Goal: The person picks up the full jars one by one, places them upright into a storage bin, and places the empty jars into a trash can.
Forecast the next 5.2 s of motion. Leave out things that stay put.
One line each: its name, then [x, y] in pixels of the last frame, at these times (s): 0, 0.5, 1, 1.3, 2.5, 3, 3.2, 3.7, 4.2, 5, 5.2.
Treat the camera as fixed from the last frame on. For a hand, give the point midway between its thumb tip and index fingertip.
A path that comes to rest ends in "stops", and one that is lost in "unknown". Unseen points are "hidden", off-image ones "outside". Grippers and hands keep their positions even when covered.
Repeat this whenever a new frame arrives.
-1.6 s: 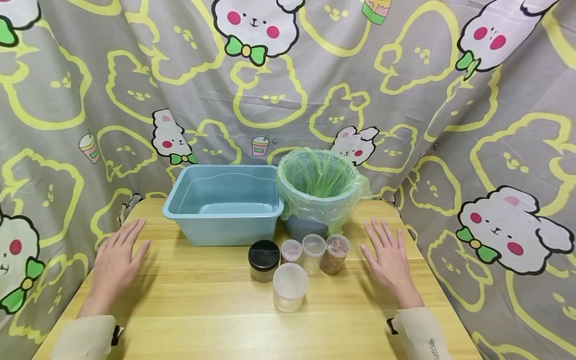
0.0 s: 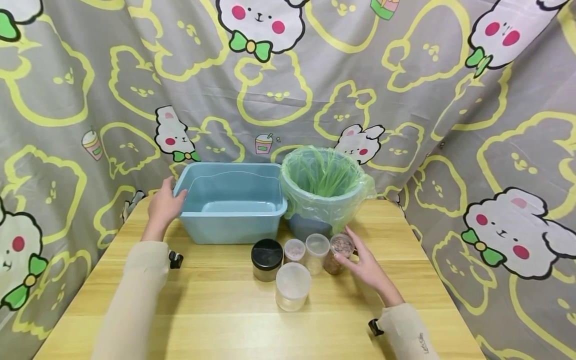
clear jar of reddish nuts: [338, 253] [338, 252] [338, 253] [340, 253] [309, 212] [264, 183] [252, 178] [237, 173] [236, 184] [241, 196] [240, 197]
right hand: [343, 242] [338, 244] [339, 245] [341, 247] [306, 204] [260, 172] [248, 165] [234, 161] [232, 174] [237, 190] [238, 193]

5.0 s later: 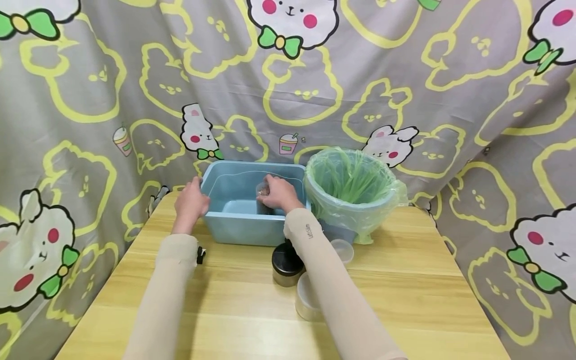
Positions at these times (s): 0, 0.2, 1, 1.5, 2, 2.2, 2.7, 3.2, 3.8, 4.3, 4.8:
slim jar of brown food with translucent lid: [316, 260] [316, 260] [316, 260] [316, 260] [316, 260] [316, 260] [316, 260] [316, 260] [315, 257] [309, 253] [306, 249]
jar with black lid: [287, 265] [287, 265] [287, 265] [287, 265] [287, 265] [287, 265] [287, 265] [287, 265] [287, 265] [278, 265] [274, 266]
right hand: [260, 190] [260, 193] [259, 197] [252, 187] [290, 236] [305, 245] [316, 256] [315, 260] [314, 256] [308, 250] [305, 245]

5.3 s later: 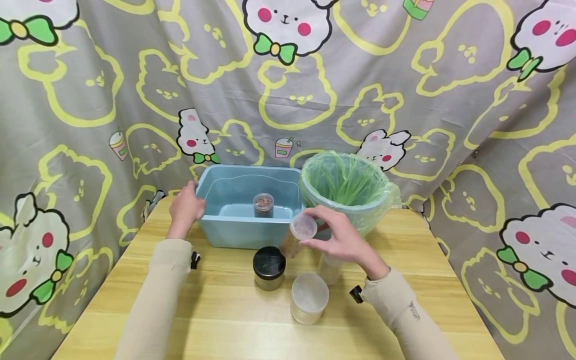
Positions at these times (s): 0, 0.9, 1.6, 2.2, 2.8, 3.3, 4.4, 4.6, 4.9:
slim jar of brown food with translucent lid: [299, 235] [265, 187] [246, 178] [243, 195] [240, 204] [241, 207] [244, 210] stops
right hand: [300, 232] [266, 176] [246, 167] [241, 186] [237, 199] [237, 205] [240, 210] stops

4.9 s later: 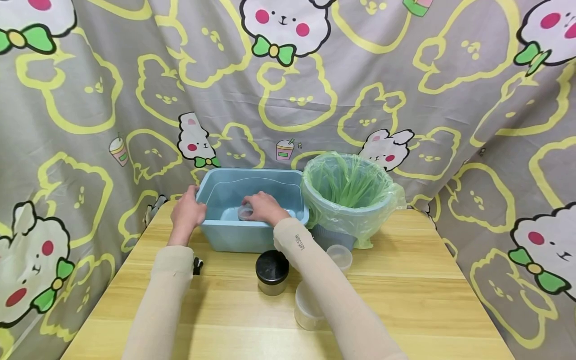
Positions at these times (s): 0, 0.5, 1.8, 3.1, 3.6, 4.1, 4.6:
right hand: [242, 213] [241, 213] [239, 203] [295, 237] [324, 241] [332, 246] [332, 249]

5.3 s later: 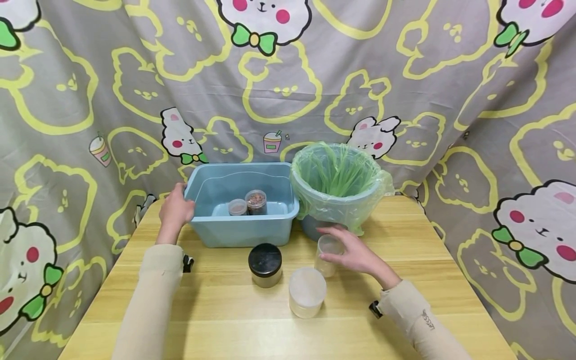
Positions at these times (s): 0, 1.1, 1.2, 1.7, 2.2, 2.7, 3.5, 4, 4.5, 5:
slim empty clear jar: [328, 255] [328, 255] [328, 255] [328, 255] [328, 255] [328, 255] [332, 256] [334, 252] [342, 250] [347, 229]
left hand: [184, 192] [187, 185] [195, 184] [283, 212] [334, 244] [338, 246] [337, 249] [339, 246] [344, 243] [340, 220]
right hand: [320, 244] [371, 179] [373, 175] [363, 177] stops

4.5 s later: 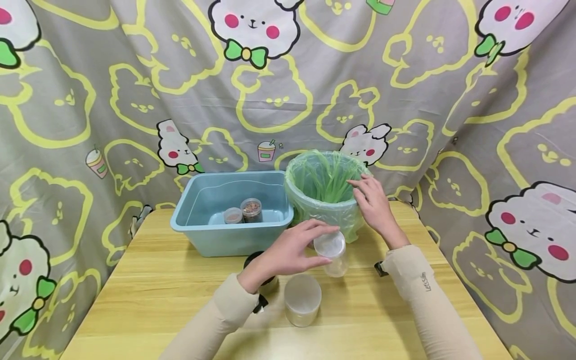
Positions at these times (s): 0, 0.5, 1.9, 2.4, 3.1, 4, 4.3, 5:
slim empty clear jar: [331, 253] [333, 232] [312, 186] [313, 187] [315, 189] hidden hidden hidden
left hand: [336, 247] [330, 225] [314, 181] [318, 185] [318, 187] [315, 195] [298, 222] [273, 273]

